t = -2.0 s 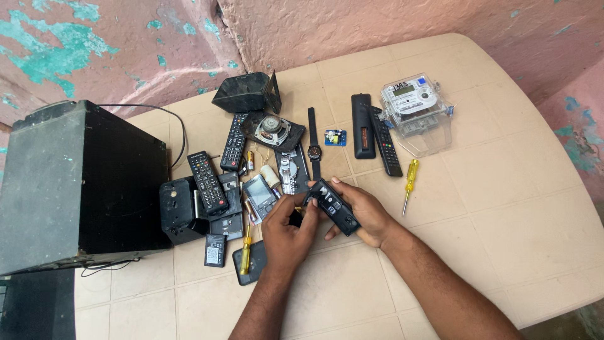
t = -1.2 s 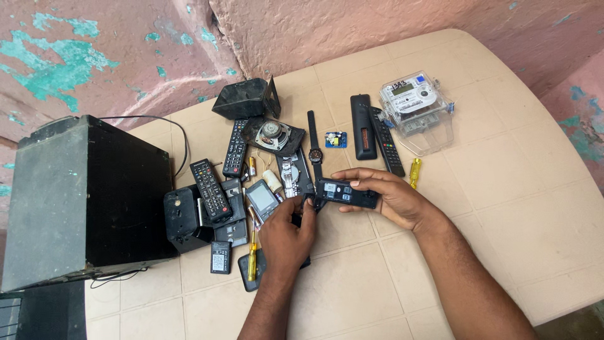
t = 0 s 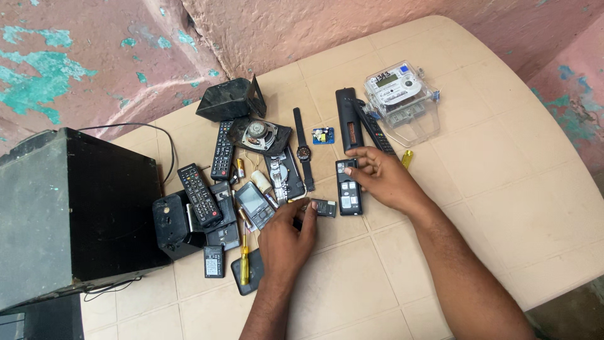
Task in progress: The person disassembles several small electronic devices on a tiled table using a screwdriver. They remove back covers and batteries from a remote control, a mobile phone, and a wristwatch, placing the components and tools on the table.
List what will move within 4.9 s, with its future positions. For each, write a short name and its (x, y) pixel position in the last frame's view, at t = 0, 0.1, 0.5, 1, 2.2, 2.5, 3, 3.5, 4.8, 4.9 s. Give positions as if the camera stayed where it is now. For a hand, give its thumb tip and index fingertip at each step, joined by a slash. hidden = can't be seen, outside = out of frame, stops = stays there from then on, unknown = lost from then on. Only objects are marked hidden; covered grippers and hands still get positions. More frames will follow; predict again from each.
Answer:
black phone body: (349, 187) (347, 188) (342, 186) (344, 186) (356, 157) (356, 164) (359, 168) (364, 156) (362, 163) (352, 161)
black phone back cover: hidden hidden (294, 249) (294, 249) (325, 166) (328, 165) (349, 176) hidden hidden hidden
left hand: (313, 207)/(307, 203) (311, 207)/(300, 201) (272, 194)/(285, 203) (269, 192)/(276, 207) (307, 170)/(301, 153) (307, 167)/(304, 166) (347, 196)/(335, 206) (354, 180)/(345, 190) (281, 198)/(281, 212) (249, 206)/(250, 214)
right hand: (346, 171)/(343, 155) (347, 173)/(346, 157) (357, 169)/(349, 153) (345, 197)/(354, 164) (351, 173)/(367, 146) (352, 181)/(368, 155) (354, 185)/(368, 172) (358, 173)/(374, 158) (353, 169)/(363, 150) (333, 185)/(340, 164)

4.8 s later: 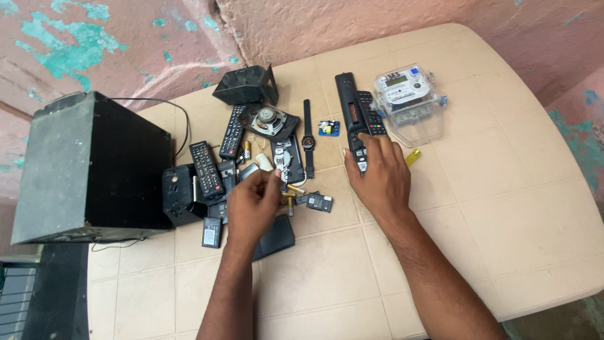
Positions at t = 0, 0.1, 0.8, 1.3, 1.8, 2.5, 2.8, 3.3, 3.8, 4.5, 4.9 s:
black phone body: (360, 151) (346, 151) stops
black phone battery with white label: (320, 202) (320, 202) (312, 194) (318, 195) (324, 185) (346, 158) (328, 154) stops
small black plastic strip: (302, 199) (302, 199) (302, 199) (302, 199) (302, 199) (302, 199) (302, 197) (318, 182) (364, 139) hidden hidden
red and black keypad phone: (249, 173) (249, 173) (249, 173) (249, 173) (249, 173) (249, 173) (249, 173) (249, 173) (249, 173) (242, 182) (229, 185)
left hand: (279, 172)/(278, 187) (248, 176)/(248, 185) (274, 225)/(235, 171) (274, 215)/(242, 168) (273, 213)/(241, 170) (274, 213)/(243, 171) (274, 211)/(243, 169) (276, 213)/(246, 167) (276, 215)/(243, 167) (263, 198)/(216, 156) (211, 201)/(231, 156)
right hand: (349, 155)/(362, 138) (329, 167)/(338, 148) (311, 206)/(306, 181) (308, 202)/(315, 188) (328, 175)/(328, 169) (341, 157)/(342, 149) (307, 204)/(303, 190) (322, 190)/(317, 178) (357, 146)/(362, 127) (287, 240)/(292, 226) (276, 230)/(279, 220)

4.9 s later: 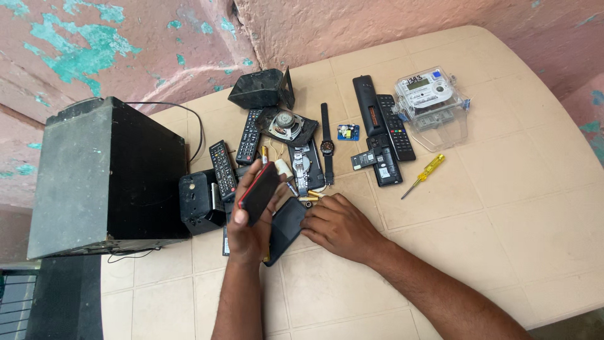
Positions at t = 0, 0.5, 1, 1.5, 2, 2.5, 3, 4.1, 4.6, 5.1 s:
red and black keypad phone: (259, 193) (310, 202) (309, 203) (309, 198) (312, 198) (319, 201) (322, 206) (321, 213) (324, 204) (330, 206)
left hand: (244, 210)/(258, 161) (281, 195)/(305, 183) (294, 204)/(291, 182) (297, 201)/(295, 181) (297, 203)/(298, 179) (301, 208)/(298, 178) (303, 206)/(299, 181) (321, 224)/(311, 187) (330, 237)/(312, 182) (330, 245)/(315, 178)
right hand: (303, 237)/(306, 227) (310, 225)/(314, 188) (315, 219)/(307, 196) (321, 217)/(307, 186) (323, 212)/(305, 182) (324, 213)/(309, 178) (314, 213)/(309, 179) (317, 208)/(312, 181) (323, 200)/(319, 178) (333, 195)/(324, 175)

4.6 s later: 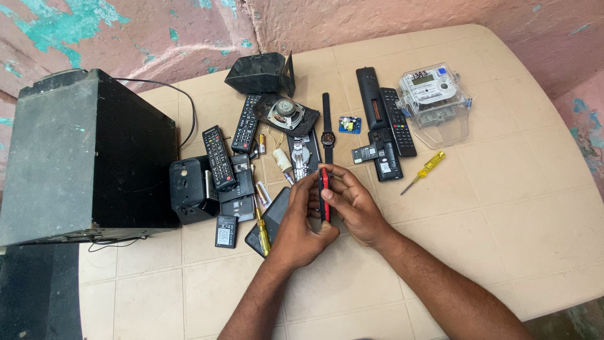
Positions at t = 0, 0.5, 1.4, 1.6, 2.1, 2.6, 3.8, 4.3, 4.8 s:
red and black keypad phone: (325, 195) (330, 199) (328, 193) (328, 192) (336, 184) (337, 184) (319, 205) (322, 202) (326, 192)
left hand: (333, 230)/(315, 173) (332, 237)/(319, 169) (329, 234)/(319, 170) (325, 231)/(319, 172) (335, 222)/(329, 179) (334, 224)/(329, 182) (326, 225)/(305, 190) (331, 223)/(310, 192) (339, 222)/(312, 184)
right hand: (327, 192)/(321, 168) (336, 187)/(327, 166) (335, 176)/(324, 161) (335, 175)/(324, 158) (342, 163)/(326, 159) (343, 165)/(327, 153) (331, 225)/(314, 189) (334, 222)/(316, 186) (335, 206)/(320, 175)

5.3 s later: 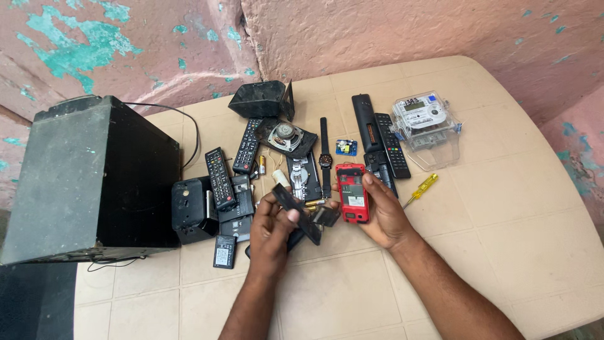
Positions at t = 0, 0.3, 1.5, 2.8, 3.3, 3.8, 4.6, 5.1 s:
red and black keypad phone: (353, 193) (350, 194) (353, 191) (335, 212) (336, 212) (336, 212) (341, 214) (334, 210)
black phone back cover: (297, 213) (288, 203) (280, 219) stops
dark Fly phone battery: (327, 216) (327, 216) (338, 242) (226, 187) (254, 194) (262, 185) stops
left hand: (293, 213)/(288, 191) (279, 198)/(283, 188) (325, 249)/(328, 236) (231, 190)/(227, 183) (251, 197)/(244, 181) (180, 217)/(194, 208) (200, 213)/(212, 212) (180, 199)/(179, 192)
right hand: (367, 175)/(346, 172) (363, 173)/(344, 171) (370, 169)/(343, 170) (334, 204)/(336, 188) (337, 203)/(337, 189) (340, 198)/(339, 186) (353, 192)/(355, 180) (326, 220)/(329, 192)

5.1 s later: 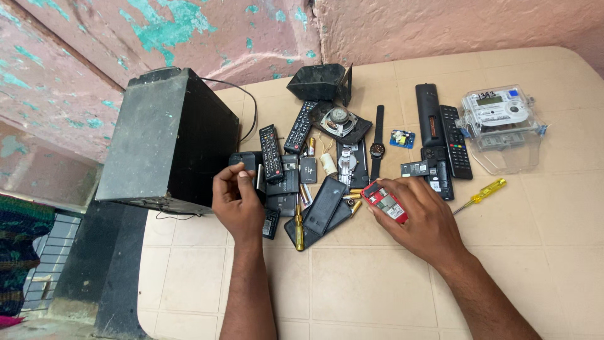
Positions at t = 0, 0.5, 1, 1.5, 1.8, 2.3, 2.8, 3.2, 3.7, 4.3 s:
red and black keypad phone: (385, 203) (385, 206) (387, 204) (380, 215) (398, 222) (506, 186) (502, 204) (491, 232) (497, 218) (515, 185)
black phone back cover: (324, 205) (324, 205) (337, 207) (371, 203) (382, 209) (496, 163) (490, 172) (485, 172) (485, 172) (505, 166)
yellow screwdriver: (298, 226) (298, 226) (298, 226) (298, 226) (298, 226) (298, 226) (298, 226) (316, 229) (323, 208) (309, 228)
dark flat smartphone: (321, 225) (321, 225) (321, 225) (321, 225) (321, 225) (321, 225) (321, 225) (321, 225) (337, 215) (327, 199)
left hand: (242, 172)/(241, 166) (272, 176)/(273, 175) (339, 203)/(333, 182) (367, 207)/(354, 186) (372, 215)/(363, 184) (327, 181)/(327, 170) (323, 193)/(320, 186) (327, 210)/(320, 200) (327, 207)/(318, 208) (314, 191)/(302, 192)
right hand: (376, 212)/(383, 184) (376, 220)/(381, 185) (383, 215)/(387, 182) (373, 211)/(384, 179) (380, 200)/(386, 173) (500, 157)/(521, 136) (493, 164)/(523, 141) (484, 163)/(506, 142) (471, 230)/(545, 192) (499, 179)/(566, 163)

